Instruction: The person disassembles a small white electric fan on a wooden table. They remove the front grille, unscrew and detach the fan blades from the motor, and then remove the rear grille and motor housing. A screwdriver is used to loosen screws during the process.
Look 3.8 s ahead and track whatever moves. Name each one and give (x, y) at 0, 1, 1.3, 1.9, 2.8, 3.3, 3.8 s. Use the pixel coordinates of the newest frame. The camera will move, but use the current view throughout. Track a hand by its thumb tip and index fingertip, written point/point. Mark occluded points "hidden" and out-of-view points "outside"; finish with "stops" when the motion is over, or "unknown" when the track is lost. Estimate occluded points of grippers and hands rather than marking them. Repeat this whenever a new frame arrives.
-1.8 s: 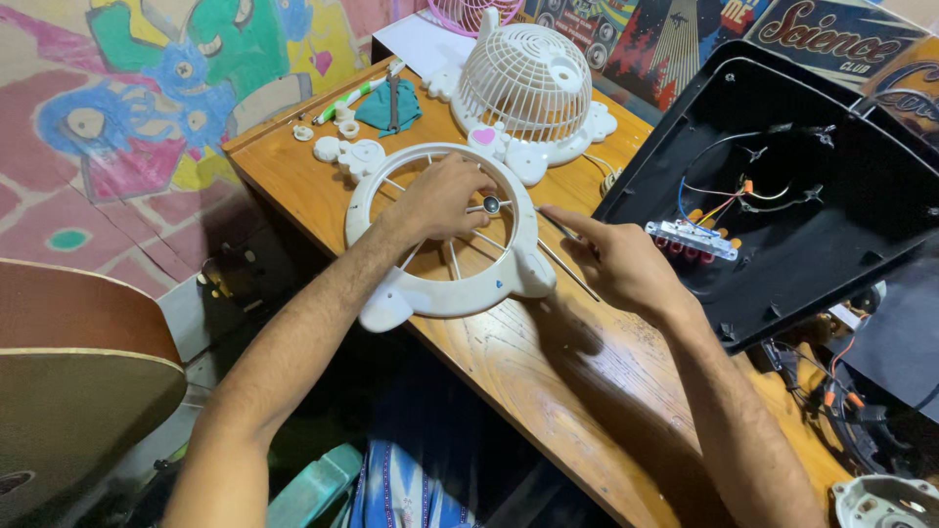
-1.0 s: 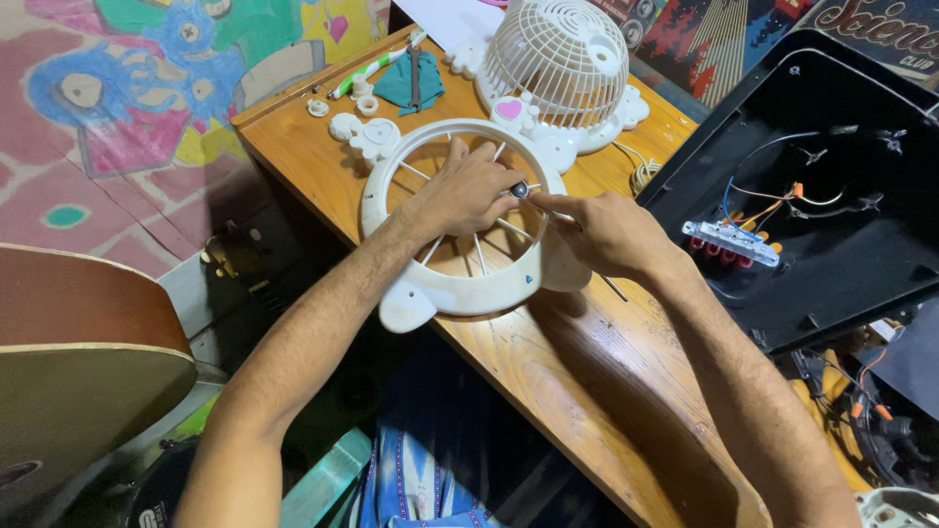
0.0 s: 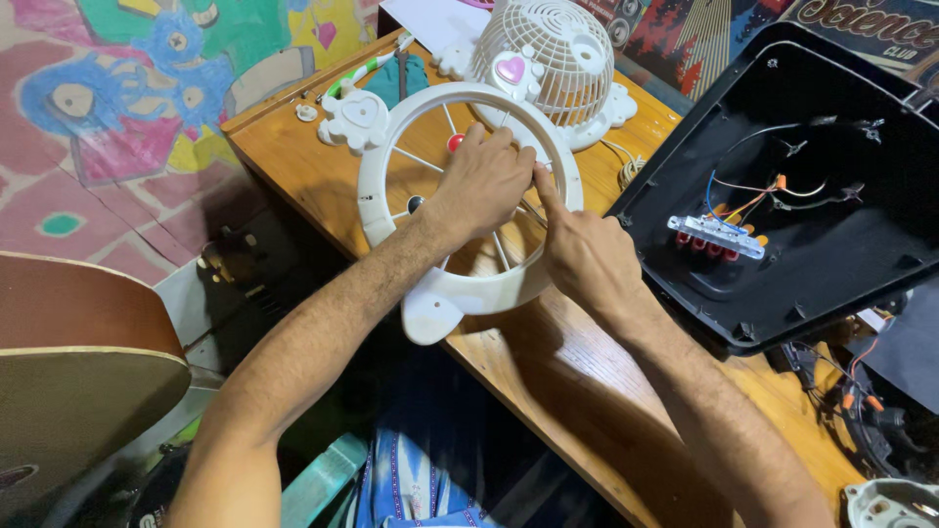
white front fan grille with cat ears: (469, 201) (474, 200) (467, 215) (468, 236) (312, 217) (283, 230) (291, 220)
left hand: (513, 178)/(519, 167) (529, 171)/(527, 163) (520, 192)/(514, 177) (517, 203)/(507, 188) (351, 164)/(337, 155) (314, 180)/(302, 181) (324, 169)/(310, 167)
right hand: (557, 235)/(547, 159) (560, 216)/(552, 146) (549, 204)/(536, 160) (563, 225)/(536, 160) (411, 117)/(396, 83) (354, 116)/(334, 85) (347, 104)/(333, 69)

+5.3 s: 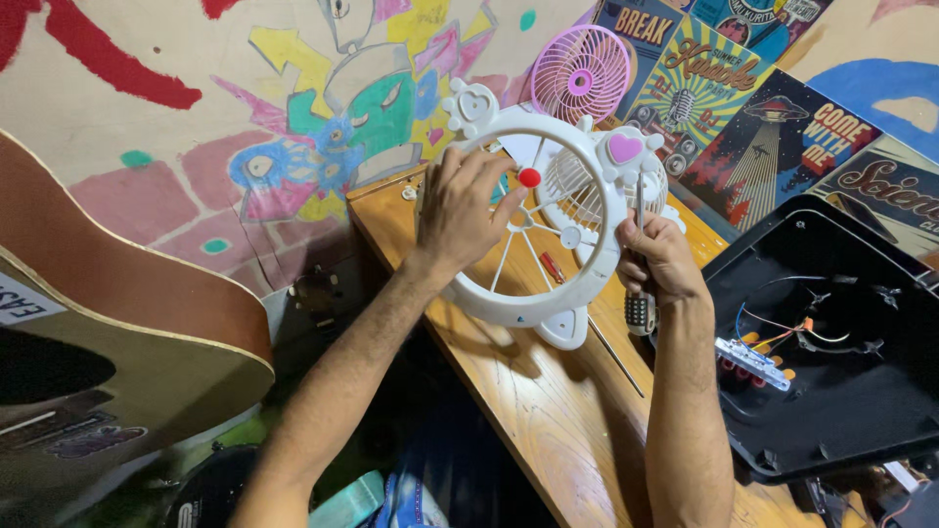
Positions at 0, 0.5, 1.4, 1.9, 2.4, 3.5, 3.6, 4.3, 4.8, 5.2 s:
white front fan grille with cat ears: (528, 220) (527, 223) (517, 237) (511, 239) (510, 252) (526, 287) (526, 290) (523, 308) stops
screwdriver with dark patterned handle: (640, 264) (657, 257) (611, 255) (612, 255) (614, 262) (626, 286) (625, 288) (617, 293) (598, 278) (541, 263)
small red round cap: (530, 177) (532, 180) (557, 200) (551, 202) (551, 216) (563, 252) (563, 254) (558, 258) (491, 221) (439, 192)
left hand: (524, 195)/(512, 163) (535, 191)/(530, 172) (559, 211)/(551, 190) (552, 213)/(543, 194) (552, 228)/(549, 199) (551, 265)/(558, 235) (551, 269)/(558, 239) (548, 265)/(546, 256) (529, 250)/(526, 246) (431, 194)/(438, 187)
right hand: (626, 220)/(628, 239) (644, 206)/(627, 207) (584, 243)/(584, 214) (576, 241)/(575, 218) (576, 244)/(570, 219) (581, 269)/(569, 258) (580, 273)/(567, 258) (579, 285)/(568, 263) (568, 270)/(560, 253) (511, 260)/(505, 240)

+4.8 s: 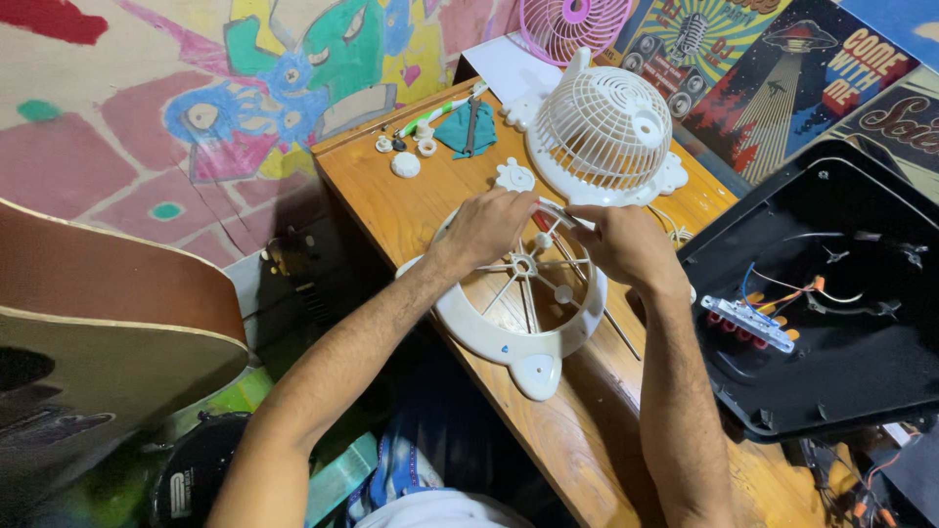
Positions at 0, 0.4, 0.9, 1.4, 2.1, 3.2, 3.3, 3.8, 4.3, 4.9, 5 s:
screwdriver with dark patterned handle: (609, 241) (546, 224) (497, 194) (537, 222) (549, 268) (547, 265) (548, 264) (541, 223) (513, 203) (581, 207) (598, 205)
small red round cap: (490, 175) (430, 142) (413, 146) (399, 149) stops
small black round cap: (482, 219) (482, 219) (482, 219) (482, 219) (489, 232) (488, 230) (488, 230) (432, 152) (405, 139) (413, 144) (413, 144)
left hand: (532, 209)/(529, 204) (421, 145)/(428, 136) (389, 145)/(394, 129) (460, 207)/(461, 189) (490, 249)/(490, 234) (490, 246)/(486, 232) (490, 243)/(488, 230) (434, 168)/(433, 147) (411, 152)/(404, 133) (481, 191)/(478, 166) (500, 206)/(499, 181)
right hand: (575, 233)/(566, 212) (512, 222)/(505, 198) (462, 190)/(458, 171) (507, 215)/(492, 194) (521, 261)/(514, 245) (513, 252)/(506, 243) (506, 247)/(500, 239) (503, 215)/(498, 201) (480, 194)/(475, 181) (550, 183)/(552, 166) (568, 186)/(568, 163)

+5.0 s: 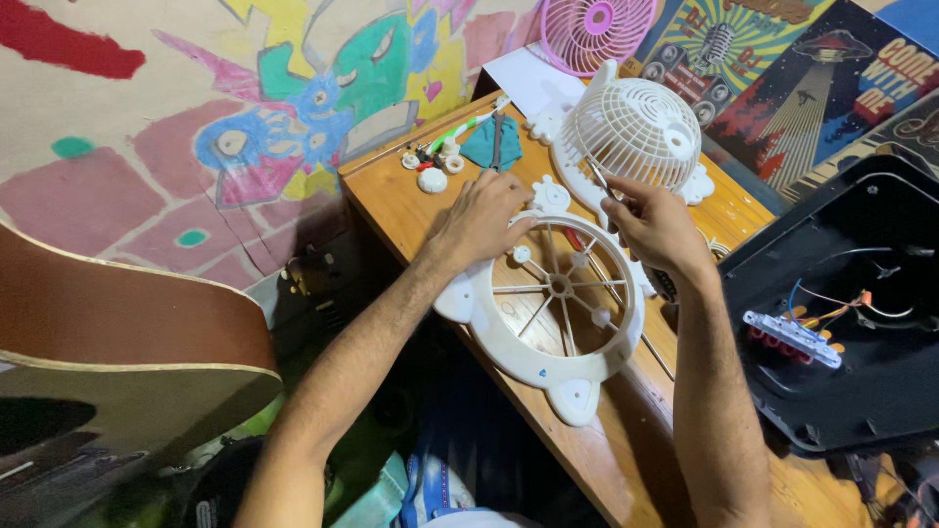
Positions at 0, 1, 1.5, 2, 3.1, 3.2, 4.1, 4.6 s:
white front fan grille with cat ears: (556, 292) (552, 296) (565, 271) (585, 220) (620, 116) (637, 93) (864, 84) (844, 149)
screwdriver with dark patterned handle: (634, 223) (685, 268) (721, 260) (731, 256) (764, 196) (788, 166) outside outside
left hand: (531, 224)/(530, 199) (561, 306)/(578, 298) (568, 275)/(593, 269) (578, 223)/(594, 204) (615, 139)/(636, 118) (635, 116)/(641, 105) (864, 156)/(900, 102) (815, 166)/(829, 135)
right hand: (604, 205)/(601, 181) (658, 246)/(651, 219) (701, 226)/(690, 199) (720, 216)/(708, 190) (702, 165)/(736, 141) (723, 137)/(759, 110) outside (920, 119)/outside

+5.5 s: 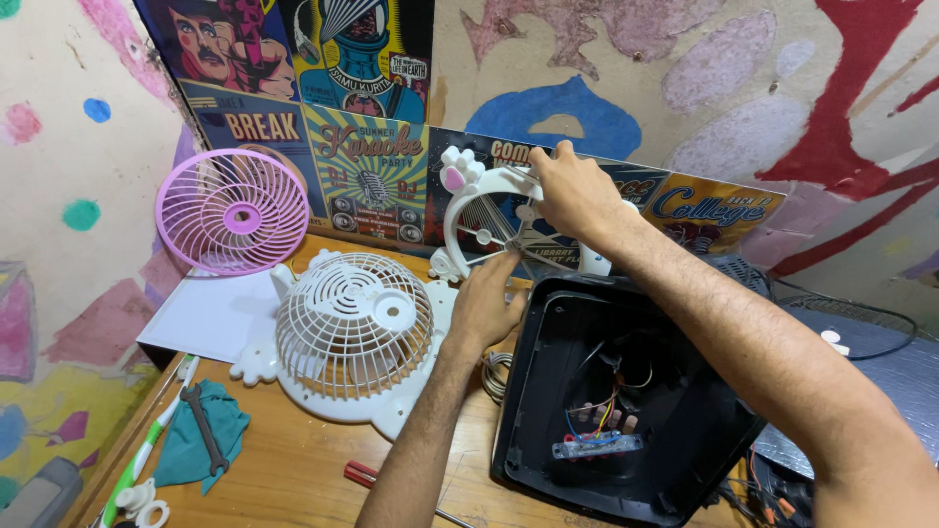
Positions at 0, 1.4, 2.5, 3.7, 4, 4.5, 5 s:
white rear fan cage with motor and blades: (357, 330) (350, 345) (328, 355) (328, 355) (328, 355) (328, 355) (336, 349)
screwdriver with dark patterned handle: hidden (485, 264) (369, 461) (287, 397) (306, 396) (410, 370) (436, 366)
long red-handled screwdriver: (451, 516) (451, 516) (438, 525) (213, 458) (218, 435) (202, 474) (202, 474)
left hand: (522, 293)/(516, 252) (424, 323)/(413, 298) (268, 404)/(266, 393) (228, 406)/(218, 414) (232, 403)/(215, 400) (283, 397)/(263, 401) (364, 412)/(278, 369)
right hand: (542, 208)/(540, 164) (468, 284)/(469, 249) (355, 492)/(371, 463) (227, 398)/(239, 389) (251, 400)/(267, 389) (363, 360)/(378, 345) (392, 360)/(401, 329)

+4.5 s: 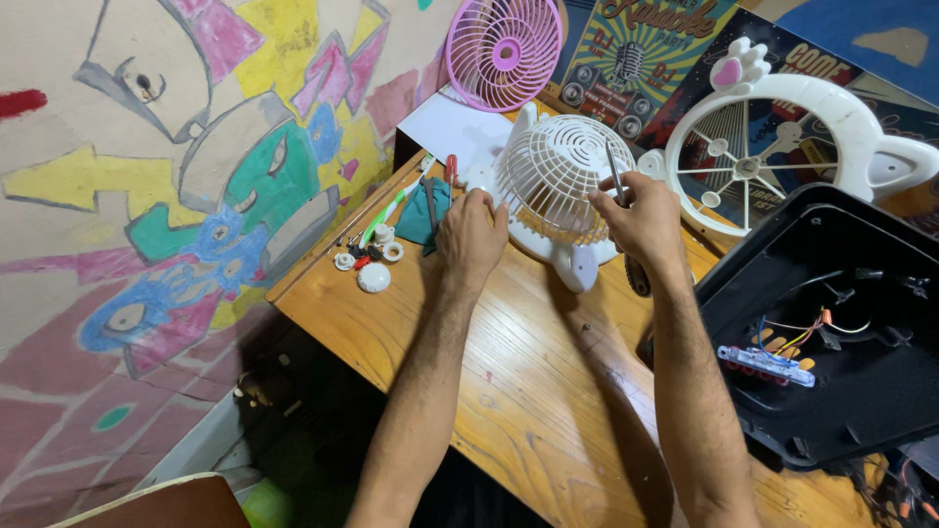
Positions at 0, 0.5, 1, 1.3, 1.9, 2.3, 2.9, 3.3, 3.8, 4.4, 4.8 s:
white rear fan cage with motor and blades: (565, 182) (571, 180) (574, 177) (574, 182) (596, 200) (608, 239) (629, 291) (610, 316) (595, 334) (578, 332) (571, 321)
screwdriver with dark patterned handle: (627, 223) (639, 234) (628, 195) (618, 192) (695, 219) (705, 264) (737, 329) (738, 351) (765, 338) (756, 360) (728, 338)
left hand: (505, 205)/(486, 202) (560, 246)/(514, 179) (558, 244)/(515, 177) (555, 243)/(517, 176) (587, 241)/(576, 177) (620, 198)/(622, 169) (686, 222)/(660, 195) (675, 227)/(634, 205) (626, 221)/(588, 205) (596, 214)/(554, 207) (580, 207)/(554, 198)
right hand: (593, 196)/(605, 192) (605, 212)/(620, 190) (581, 198)/(618, 178) (568, 196)/(617, 182) (648, 161)/(665, 218) (680, 177)/(665, 230) (700, 221)/(671, 225) (685, 255)/(664, 245) (728, 272)/(713, 292) (704, 318)/(700, 307) (686, 304)/(685, 294)

